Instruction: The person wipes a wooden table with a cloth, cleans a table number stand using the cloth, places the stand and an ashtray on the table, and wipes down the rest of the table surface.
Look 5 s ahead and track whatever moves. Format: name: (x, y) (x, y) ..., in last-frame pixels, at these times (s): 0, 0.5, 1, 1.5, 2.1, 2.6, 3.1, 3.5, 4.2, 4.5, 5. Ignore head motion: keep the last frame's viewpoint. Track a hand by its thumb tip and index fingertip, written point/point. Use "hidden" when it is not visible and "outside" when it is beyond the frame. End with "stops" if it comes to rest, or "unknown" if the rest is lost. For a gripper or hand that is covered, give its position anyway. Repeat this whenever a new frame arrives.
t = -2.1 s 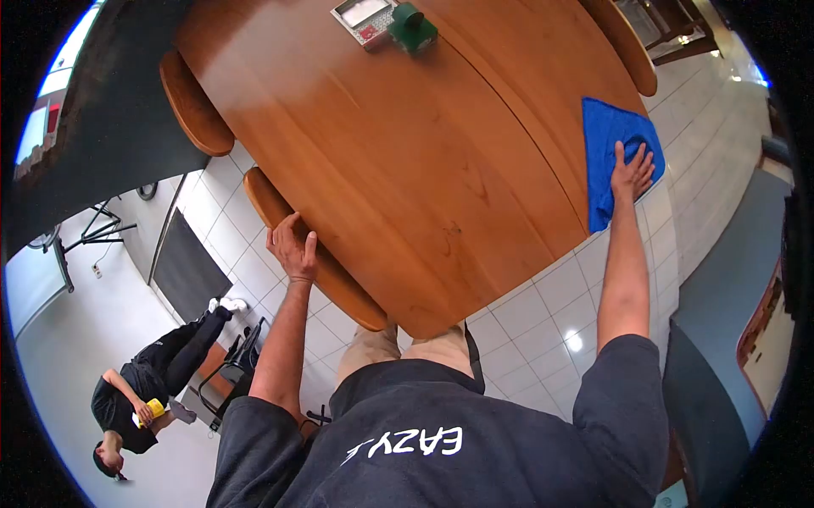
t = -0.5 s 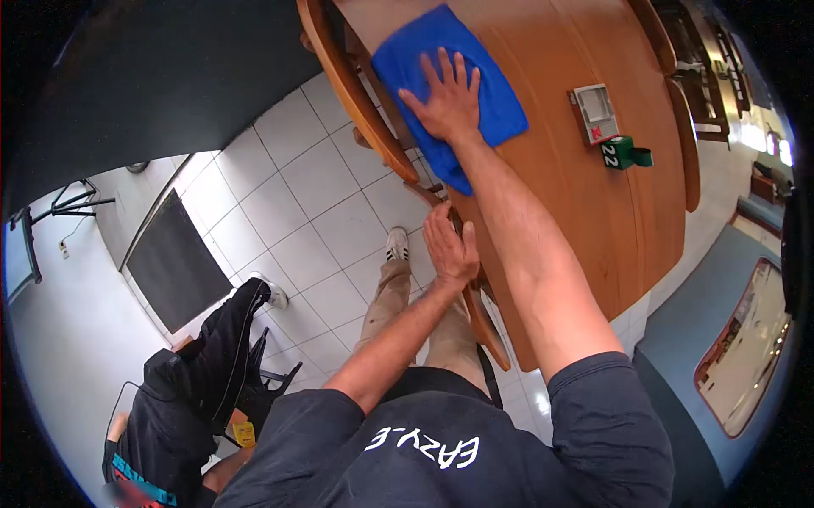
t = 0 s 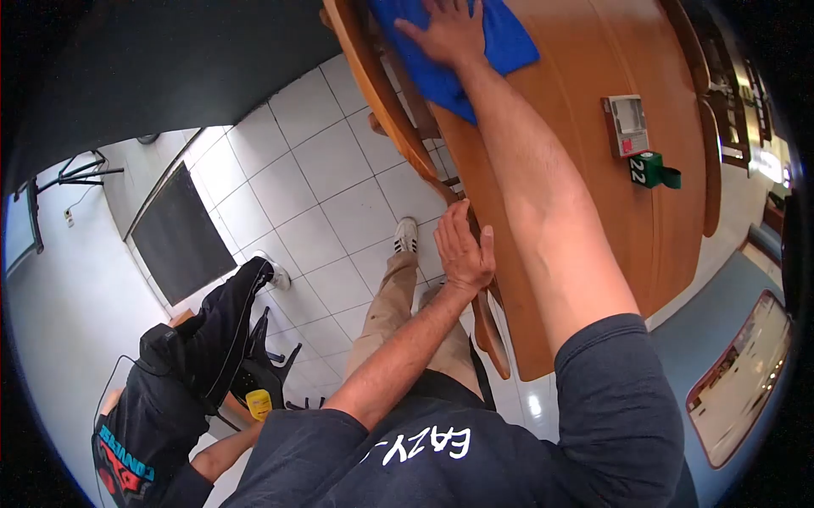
blue cloth: (453, 38) (538, 203) (607, 269) (660, 255) (551, 334) (653, 285) (543, 344) (629, 299) (582, 338) (593, 323) (615, 304)
left hand: (488, 228)/(465, 200) (481, 231)/(455, 210) (470, 229)/(445, 212) (465, 224)/(442, 207) (456, 216)/(435, 202) (453, 215)/(432, 201) (459, 217)/(439, 203) stops
right hand: (399, 23)/outside (500, 211)/(527, 170) (595, 267)/(622, 244) (665, 241)/(683, 237) (524, 349)/(548, 326) (658, 275)/(674, 276) (516, 363)/(541, 343) (633, 293)/(646, 277) (570, 340)/(592, 320) (598, 313)/(620, 299) (609, 299)/(633, 289)

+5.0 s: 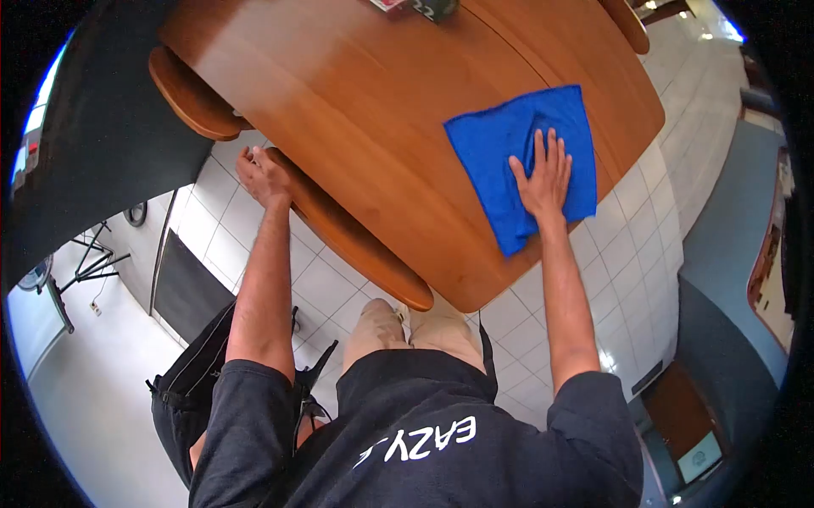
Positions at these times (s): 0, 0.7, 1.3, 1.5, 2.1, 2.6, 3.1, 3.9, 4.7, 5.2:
blue cloth: (528, 161) (383, 151) (266, 70) (244, 57) (198, 27) (181, 12) outside outside (154, 69) (199, 108)
left hand: (255, 147)/(247, 147) (257, 147)/(248, 147) (237, 212)/(243, 203) (214, 278)/(217, 276) (183, 209)/(191, 209) (168, 204)/(175, 207) (156, 187)/(165, 193) (153, 176)/(160, 177) (145, 183)/(152, 183) (136, 204)/(141, 203)
right hand: (515, 158)/(542, 131) (358, 182)/(374, 137) (246, 111)/(255, 67) (232, 98)/(231, 59) (194, 60)/(182, 37) (166, 34)/(167, 18) outside outside (146, 63)/(160, 46) (195, 120)/(207, 94)

